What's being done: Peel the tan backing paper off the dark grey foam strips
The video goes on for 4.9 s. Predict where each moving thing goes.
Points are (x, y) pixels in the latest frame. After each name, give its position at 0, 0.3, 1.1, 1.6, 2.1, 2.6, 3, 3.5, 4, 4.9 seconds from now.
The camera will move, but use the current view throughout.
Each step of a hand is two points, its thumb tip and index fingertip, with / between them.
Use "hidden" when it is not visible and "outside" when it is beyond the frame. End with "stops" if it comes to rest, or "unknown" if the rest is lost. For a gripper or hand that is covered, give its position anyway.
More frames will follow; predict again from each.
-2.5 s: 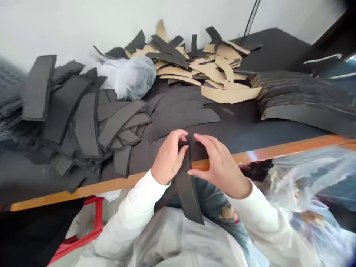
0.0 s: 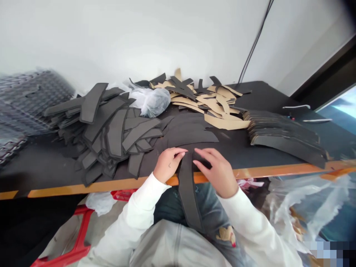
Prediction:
dark grey layered foam piece: (187, 189) (188, 191) (184, 190) (186, 187) (185, 184) (184, 183) (184, 186) (176, 187) (113, 101) (94, 103)
left hand: (184, 152)/(190, 152) (181, 154)/(186, 154) (176, 148)/(177, 151) (183, 182)/(180, 169) (183, 185)/(184, 169) (184, 186)/(190, 174) (185, 187)/(190, 172) (182, 198)/(188, 190) (96, 133)/(121, 123) (168, 163)/(174, 156)
right hand: (197, 160)/(194, 150) (191, 155)/(187, 151) (192, 164)/(191, 164) (185, 156)/(187, 155) (186, 156)/(186, 157) (184, 154)/(186, 156) (196, 148)/(189, 140) (177, 177)/(172, 159) (194, 160)/(193, 143) (194, 152)/(190, 147)

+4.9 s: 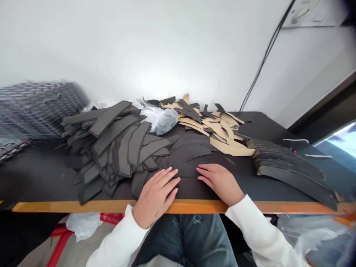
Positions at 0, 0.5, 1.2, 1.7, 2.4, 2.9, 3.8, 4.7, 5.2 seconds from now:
dark grey foam strip: (295, 182) (295, 182) (309, 188) (243, 177) (208, 178) (208, 177) (224, 190) (206, 258) hidden
tan backing paper: hidden hidden hidden hidden hidden hidden (205, 180) (222, 197) (347, 238)
curved black fabric piece: (188, 172) (197, 183) (208, 195) hidden hidden hidden hidden hidden (204, 188)
left hand: (175, 187)/(181, 179) (174, 180)/(186, 176) (188, 187)/(195, 179) (212, 193)/(211, 190) (200, 187)/(195, 193) (198, 190)/(195, 198) (196, 199)/(189, 190) (189, 233)/(196, 252) unknown
right hand: (200, 175)/(196, 170) (213, 173)/(210, 169) (265, 171)/(266, 163) (218, 189)/(213, 177) (199, 196)/(199, 191) (198, 197)/(197, 196) (241, 199)/(238, 202) (229, 183)/(230, 188) outside

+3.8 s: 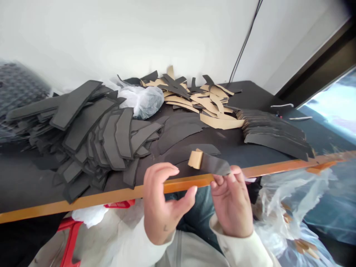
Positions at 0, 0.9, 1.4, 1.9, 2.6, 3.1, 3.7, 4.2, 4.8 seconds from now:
dark grey foam strip: (215, 165) (201, 228) hidden hidden (238, 199) (303, 234) (206, 182) (191, 167) (192, 166)
tan backing paper: (195, 159) (213, 171) (318, 184) hidden hidden hidden hidden hidden hidden
left hand: (186, 179)/(177, 173) (182, 212)/(190, 227) unknown
right hand: (231, 171)/(228, 174) (220, 158)/(220, 162) (326, 186)/(325, 194) (288, 188)/(291, 185) (255, 172)/(270, 173) (296, 194)/(312, 194) (218, 173)/(221, 168) (204, 160)/(203, 158) (204, 162)/(202, 163)

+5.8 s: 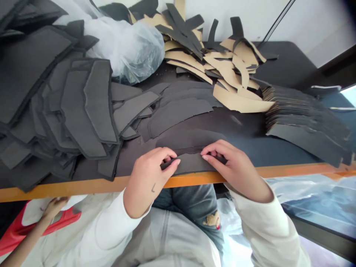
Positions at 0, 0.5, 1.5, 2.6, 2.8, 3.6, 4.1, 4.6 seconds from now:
dark grey foam strip: (190, 164) (190, 164) (182, 167) (205, 164) (206, 163) (190, 164) stops
left hand: (175, 161)/(176, 162) (175, 161)/(172, 160) (161, 171)/(150, 181) (200, 203)/(200, 158) (199, 200)/(199, 157) (218, 204)/(222, 170) (211, 204)/(224, 168) (214, 208)/(225, 173)
right hand: (206, 155)/(202, 156) (206, 154)/(198, 155) (204, 155)/(199, 155) (241, 150)/(242, 148) (230, 155)/(232, 153) (223, 157)/(231, 154) (223, 156)/(232, 153) (221, 157)/(228, 156)

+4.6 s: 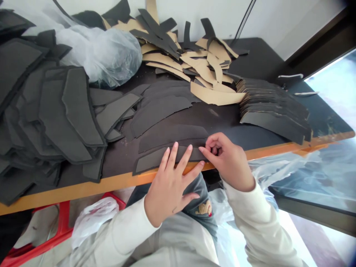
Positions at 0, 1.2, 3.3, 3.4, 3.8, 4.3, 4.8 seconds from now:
dark grey foam strip: (169, 157) (165, 152) outside stops
dark grey foam strip: (274, 124) (274, 124) (281, 118) (267, 130) (209, 152) (179, 165) (181, 155)
tan backing paper: hidden hidden hidden hidden hidden (159, 176) (125, 154)
curved black fabric piece: (167, 148) (161, 150) outside stops
left hand: (199, 196)/(205, 162) (152, 190)/(146, 159) unknown
right hand: (201, 148)/(207, 146) (182, 183)/(183, 149) (247, 121)/(253, 109) (235, 132)/(245, 116) (181, 166)/(175, 151) (165, 184)/(166, 182) (211, 159)/(208, 156)

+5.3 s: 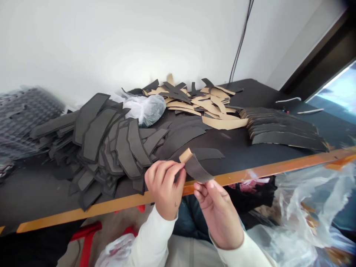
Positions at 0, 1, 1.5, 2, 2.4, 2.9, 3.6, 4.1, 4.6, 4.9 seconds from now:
dark grey foam strip: (199, 170) (180, 240) (181, 180) (206, 179) (210, 162) (191, 174) (189, 171) (189, 170) (189, 170) (185, 172)
tan backing paper: (185, 156) (248, 154) (315, 208) hidden hidden hidden hidden hidden hidden hidden
left hand: (179, 167)/(183, 166) (162, 233)/(165, 214) (184, 207)/(189, 195) unknown
right hand: (207, 181)/(201, 181) (259, 164)/(257, 164) (318, 202)/(329, 213) (223, 183)/(229, 172) (232, 167)/(239, 156) (205, 169)/(207, 160) (200, 164)/(201, 164) (201, 165)/(202, 165) (201, 166)/(201, 165) (204, 165)/(189, 165)

